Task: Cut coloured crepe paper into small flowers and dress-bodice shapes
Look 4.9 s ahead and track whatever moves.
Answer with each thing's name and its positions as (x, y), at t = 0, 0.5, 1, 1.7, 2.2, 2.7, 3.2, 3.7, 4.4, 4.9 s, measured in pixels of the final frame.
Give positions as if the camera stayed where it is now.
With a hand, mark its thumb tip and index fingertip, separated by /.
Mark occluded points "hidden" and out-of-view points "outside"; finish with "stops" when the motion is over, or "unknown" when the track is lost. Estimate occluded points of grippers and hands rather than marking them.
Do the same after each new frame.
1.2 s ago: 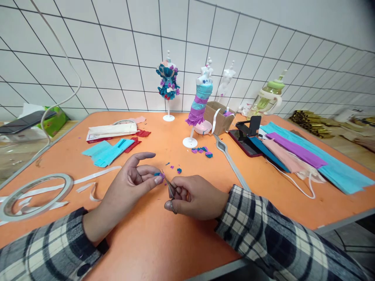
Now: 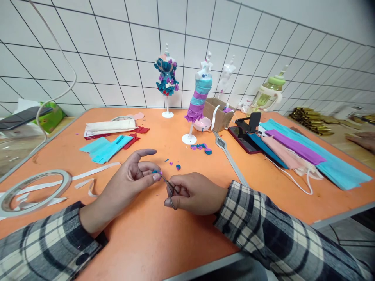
small metal scissors: (170, 186) (170, 185) (170, 186) (182, 165) (174, 181) (170, 180) stops
teal and purple paper petal cutouts: (157, 173) (157, 173) (157, 175) (158, 171) (147, 163) (145, 155) (146, 156) (149, 159) (148, 159) (153, 162)
left hand: (162, 173)/(155, 154) (163, 174)/(156, 154) (162, 175)/(158, 156) (161, 168)/(153, 159) (150, 161)/(146, 158) (146, 154)/(147, 164) (147, 154)/(149, 163) (152, 157)/(151, 164) (151, 157)/(149, 166) (157, 161)/(155, 168)
right hand: (163, 207)/(175, 202) (163, 206)/(174, 201) (166, 205)/(174, 201) (184, 176)/(180, 162) (180, 192)/(174, 186) (185, 160)/(180, 152) (173, 172)/(164, 163) (180, 173)/(177, 177) (231, 98)/(229, 100) (159, 169)/(164, 154)

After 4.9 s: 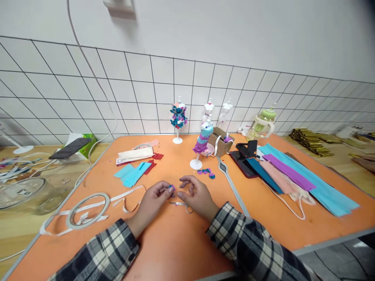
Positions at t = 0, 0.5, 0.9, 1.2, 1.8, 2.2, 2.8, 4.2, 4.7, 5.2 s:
teal and purple paper petal cutouts: (172, 189) (176, 195) (177, 198) (178, 194) (178, 196) (178, 192) (177, 192) (179, 196) (181, 190) (220, 166)
left hand: (176, 189)/(173, 194) (179, 195)/(175, 201) (178, 198)/(178, 201) (177, 197)/(178, 195) (179, 196)/(178, 196) (173, 192)/(176, 191) (179, 194)/(179, 196) (182, 198)/(180, 202) (179, 198)/(181, 192) (178, 196)/(181, 196)
right hand: (177, 195)/(180, 182) (176, 200)/(179, 196) (176, 199)/(180, 198) (179, 194)/(181, 196) (179, 197)/(181, 198) (179, 194)/(182, 194) (182, 196)/(180, 194) (180, 196)/(182, 199) (181, 191)/(183, 193) (222, 166)/(220, 167)

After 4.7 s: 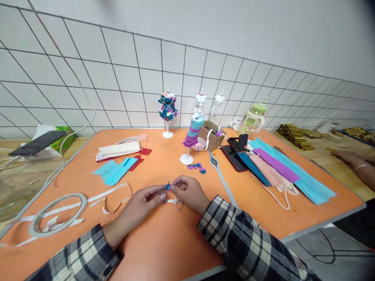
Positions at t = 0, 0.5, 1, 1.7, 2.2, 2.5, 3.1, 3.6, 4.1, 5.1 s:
teal and purple paper petal cutouts: (168, 187) (211, 160) (208, 162) (204, 167) stops
short light blue crepe paper pieces: (115, 170) (115, 170) (115, 170) (115, 170) (115, 170) (115, 170) (115, 170) (115, 170) (126, 163) hidden
left hand: (166, 194)/(169, 188) (165, 192)/(169, 192) (152, 184)/(154, 188) (162, 202)/(165, 205) (142, 178)/(142, 179) (141, 177)/(140, 179) (89, 177)/(90, 178) (107, 179)/(109, 177) (132, 167)/(130, 164) unknown
right hand: (169, 187)/(171, 189) (213, 160)/(210, 161) (205, 171)/(201, 169) (182, 187)/(181, 187) (167, 184)/(168, 184) (162, 204)/(165, 205) (221, 144)/(216, 148) (223, 134)/(220, 132) (176, 207)/(173, 199) (180, 195)/(175, 191)

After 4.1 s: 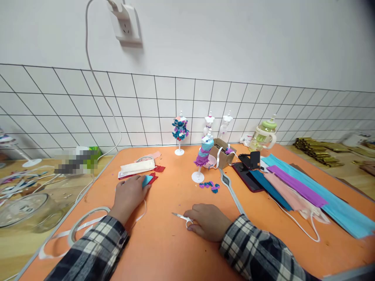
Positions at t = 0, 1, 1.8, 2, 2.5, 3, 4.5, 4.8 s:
short light blue crepe paper pieces: (145, 181) hidden (265, 169) (283, 168) (269, 181) stops
dark teal crepe paper sheet: (271, 190) (271, 190) (271, 190) (271, 190) (271, 190) hidden (201, 228) (169, 230)
right hand: (189, 229)/(186, 221) (194, 216)/(188, 211) (262, 176)/(265, 162) (284, 172)/(292, 158) (271, 174)/(270, 167) unknown

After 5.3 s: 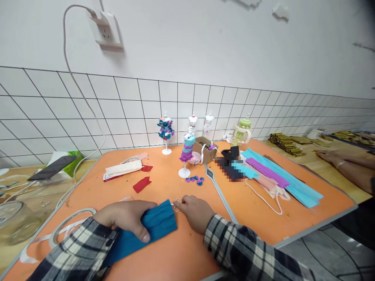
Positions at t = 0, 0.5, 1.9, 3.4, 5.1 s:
small metal scissors: (174, 205) (173, 201) (177, 194) (173, 215) hidden
dark teal crepe paper sheet: (144, 233) (132, 217) (140, 226) (136, 218) (162, 194)
left hand: (148, 240)/(159, 222) (139, 207)/(147, 201) (156, 221)/(164, 216) (143, 210)/(149, 207) (163, 195)/(164, 191)
right hand: (187, 214)/(175, 205) (180, 205)/(177, 204) (171, 201)/(171, 200) (167, 229)/(169, 225) (170, 222)/(170, 193)

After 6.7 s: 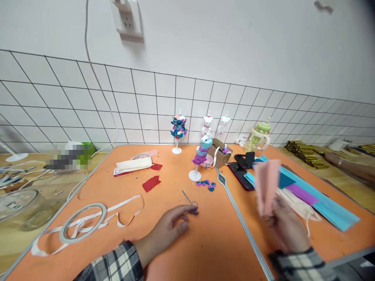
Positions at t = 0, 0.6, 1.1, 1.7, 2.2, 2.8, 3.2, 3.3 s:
peach pink crepe paper sheet: (267, 187) (155, 204) (180, 203) (180, 201) (172, 209) (162, 224) (158, 217) (161, 220)
left hand: (188, 225)/(198, 210) (152, 188)/(161, 184) (174, 209)/(176, 194) (167, 211)/(170, 213) (175, 210)/(176, 207) (174, 213)/(172, 220) (171, 204)/(166, 215) (174, 209)/(166, 219)
right hand: (270, 200)/(269, 200) (163, 218)/(166, 220) (171, 207)/(172, 204) (175, 207)/(179, 205) (177, 214)/(176, 201) (174, 207)/(175, 209) (183, 200)/(181, 196) (179, 205)/(180, 188)

